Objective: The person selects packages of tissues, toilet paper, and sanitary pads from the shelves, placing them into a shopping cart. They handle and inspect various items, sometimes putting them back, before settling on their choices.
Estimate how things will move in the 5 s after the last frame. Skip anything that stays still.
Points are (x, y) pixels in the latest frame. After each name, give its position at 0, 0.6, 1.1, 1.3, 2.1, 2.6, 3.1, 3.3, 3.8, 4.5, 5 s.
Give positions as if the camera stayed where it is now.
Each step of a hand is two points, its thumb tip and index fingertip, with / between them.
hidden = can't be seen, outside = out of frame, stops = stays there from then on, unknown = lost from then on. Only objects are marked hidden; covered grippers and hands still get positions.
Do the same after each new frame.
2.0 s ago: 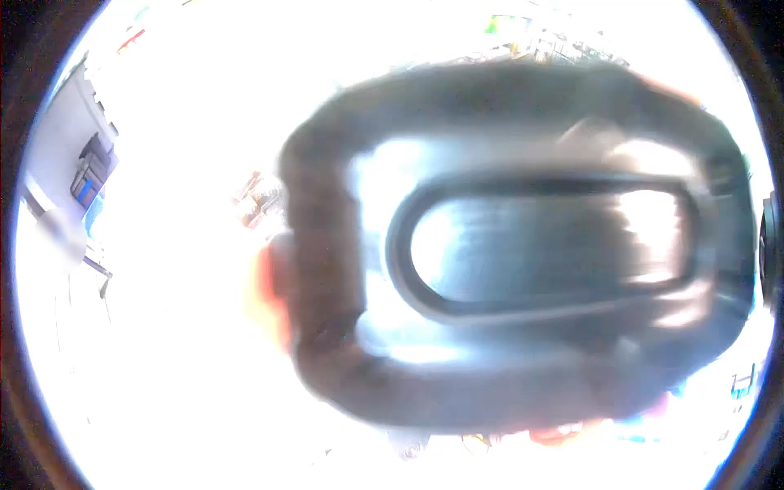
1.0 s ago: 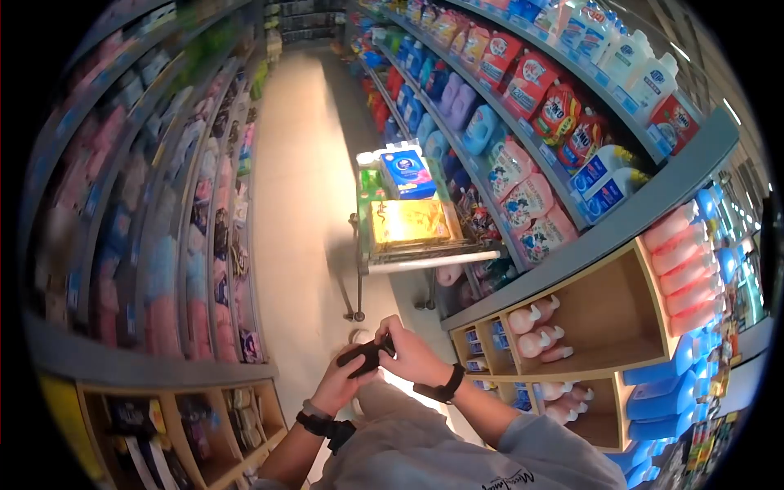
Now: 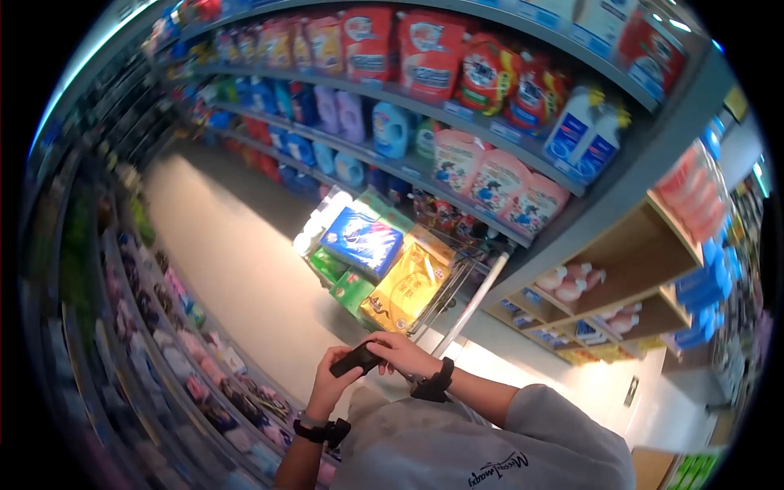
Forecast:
black camera lens cover: (356, 360) (327, 358) hidden hidden hidden hidden hidden hidden hidden hidden hidden
metal shopping cart: (392, 272) (392, 272) (373, 282) (372, 272) (306, 242) (274, 213) (231, 193) (220, 185) (192, 170) (175, 151) (163, 144)
left hand: (359, 369)/(349, 348) (328, 363)/(336, 338) (264, 422)/(264, 415) (260, 431)/(260, 422) (257, 366)/(265, 356) (216, 336)/(223, 333) (191, 294)/(199, 295) (184, 277)/(192, 279) (156, 232)/(162, 234) (136, 194)/(141, 196) (124, 200)/(127, 201)
right hand: (370, 343)/(364, 346) (373, 348)/(375, 337) (452, 317)/(468, 305) (442, 314)/(459, 299) (363, 266)/(380, 251) (330, 221)/(342, 207) (271, 191)/(286, 180) (255, 183)/(268, 172) (221, 155)/(231, 140) (199, 127)/(204, 116) (182, 130)/(185, 130)

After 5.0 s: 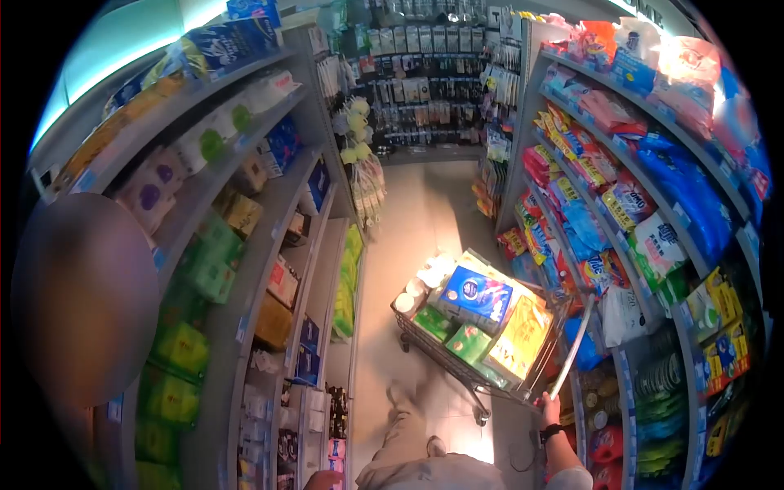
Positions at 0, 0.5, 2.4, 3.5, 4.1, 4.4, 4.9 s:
metal shopping cart: (484, 333) (470, 260) (453, 200) stops
blue tissue pack: (478, 295) (478, 295) hidden (309, 128) (303, 130) (299, 132) (298, 136)
gold tissue pack: (519, 337) (519, 337) (519, 337) (519, 337) (519, 337) (464, 165) (472, 187)
left hand: (335, 477)/(343, 474) (321, 314)/(324, 313) (437, 109)/(441, 111) (304, 131)/(289, 132) (303, 131)/(286, 131) (300, 135)/(283, 138) (427, 168)/(428, 167)
right hand: (545, 388)/(547, 388) (520, 292)/(523, 292) (462, 136)/(477, 133) (374, 136)/(369, 136) (435, 143)/(435, 145) (480, 164)/(483, 165) (480, 194)/(489, 201)

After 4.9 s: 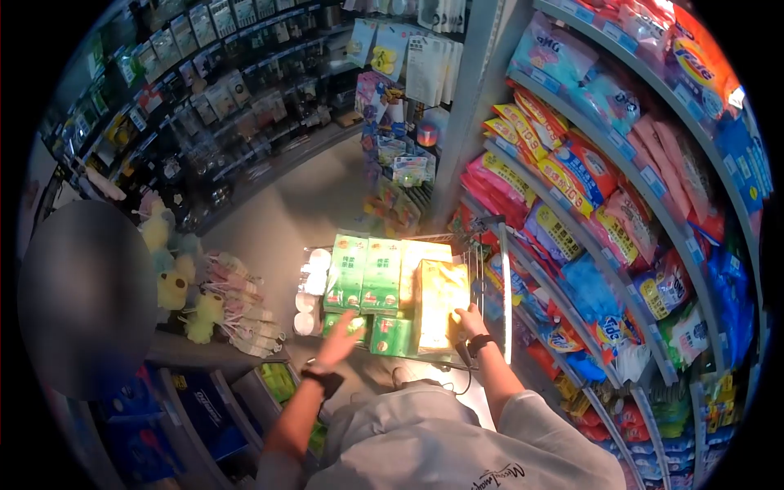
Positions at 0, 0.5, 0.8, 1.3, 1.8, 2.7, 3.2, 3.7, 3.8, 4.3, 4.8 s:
gold tissue pack: (441, 304) (427, 307) (346, 334) outside outside outside stops
green tissue pack: (392, 336) (392, 336) (392, 336) (392, 336) (392, 336) (392, 336) (392, 336) (413, 339) (416, 337) (340, 380) outside
left hand: (360, 326)/(351, 309) (416, 322)/(406, 320) (353, 367)/(327, 354) outside outside outside (302, 427)/(285, 410) (398, 328)/(382, 327) (408, 324)/(390, 322) (326, 403)/(288, 389) outside
right hand: (455, 306)/(466, 301) (450, 314)/(449, 307) (391, 332)/(386, 323) outside outside outside (421, 315)/(428, 303) (440, 342)/(440, 323) (444, 338)/(444, 326) (360, 342)/(357, 331) outside

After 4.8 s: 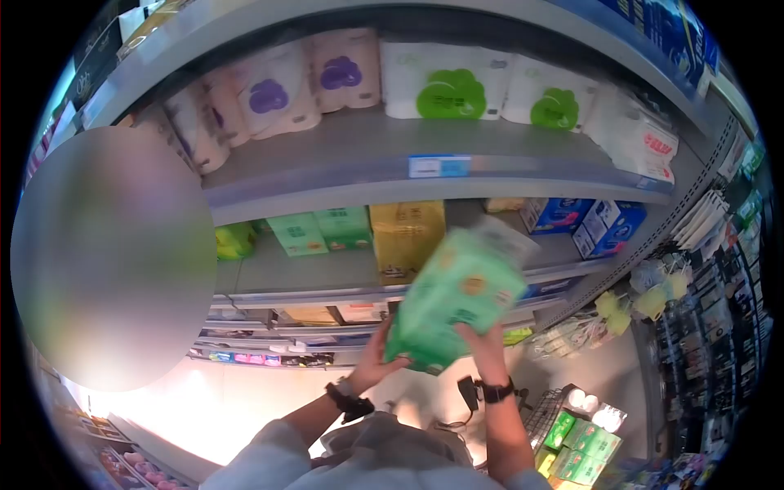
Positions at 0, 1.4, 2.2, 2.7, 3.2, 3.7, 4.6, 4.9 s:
green tissue pack: (456, 298) hidden hidden (339, 254) stops
green tissue pack: (586, 467) (586, 467) (581, 468) (602, 467) (377, 360) (254, 267) (284, 246) (282, 250)
left hand: (406, 358)/(393, 316) (522, 321)/(504, 276) (576, 344)/(576, 316) (519, 391)/(536, 375) (314, 402)/(310, 352) (248, 285)/(217, 245) (285, 271)/(278, 249) (287, 297)/(273, 273)
right hand: (457, 324)/(466, 303) (583, 473)/(565, 464) (566, 470)/(560, 466) (578, 467)/(575, 461) (399, 403)/(399, 394) (285, 302)/(308, 279) (500, 428)/(500, 419) (557, 455)/(556, 451)

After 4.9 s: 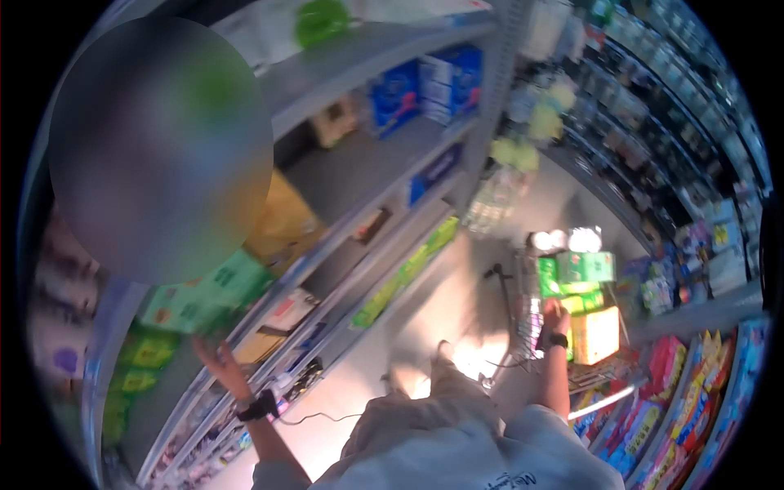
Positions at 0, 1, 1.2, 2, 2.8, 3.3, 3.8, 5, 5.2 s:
green tissue pack: (584, 267) (585, 269) (588, 273) (443, 280) (149, 346) stops
white and purple toilet paper pack: (584, 240) (584, 240) (584, 240) (584, 240) (584, 240) (584, 240) (584, 240) (593, 225) (538, 195)
left hand: (220, 342)/(195, 332) (342, 310)/(340, 297) (393, 292)/(396, 282) (436, 324)/(420, 295) (159, 365)/(131, 359) (203, 377)/(186, 361) (295, 345)/(297, 339) (410, 298)/(405, 283) (421, 270)/(412, 237)
right hand: (558, 300)/(554, 296) (576, 274)/(570, 278) (579, 281)/(571, 281) (491, 306)/(486, 294) (195, 355)/(192, 334) (467, 361)/(463, 354) (544, 312)/(541, 307) (569, 216)/(572, 220) (544, 211)/(534, 205)

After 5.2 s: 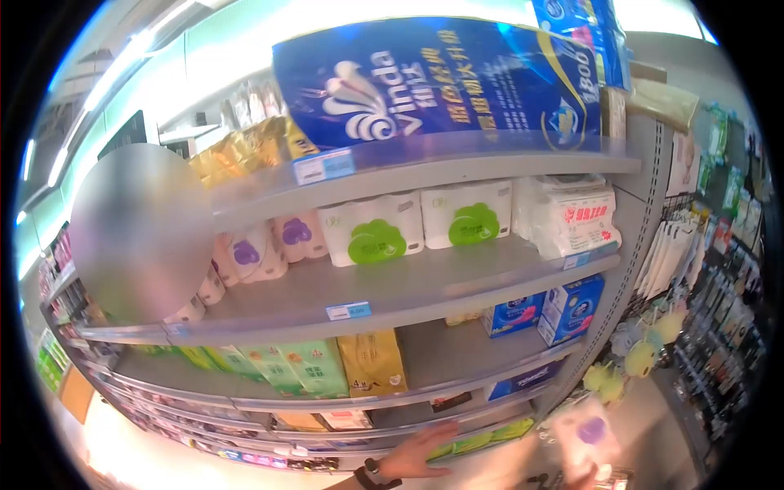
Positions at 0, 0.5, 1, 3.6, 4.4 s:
white and purple toilet paper pack: (587, 435) (235, 328) (199, 274) hidden hidden
white and purple toilet paper pack: (595, 470) (595, 470) (595, 470) hidden (432, 439)
left hand: (450, 456)/(459, 433) (243, 340)/(219, 320) (187, 294)/(186, 275) unknown
right hand: (582, 451)/(585, 440) (267, 370)/(292, 301) (221, 309)/(230, 265) unknown

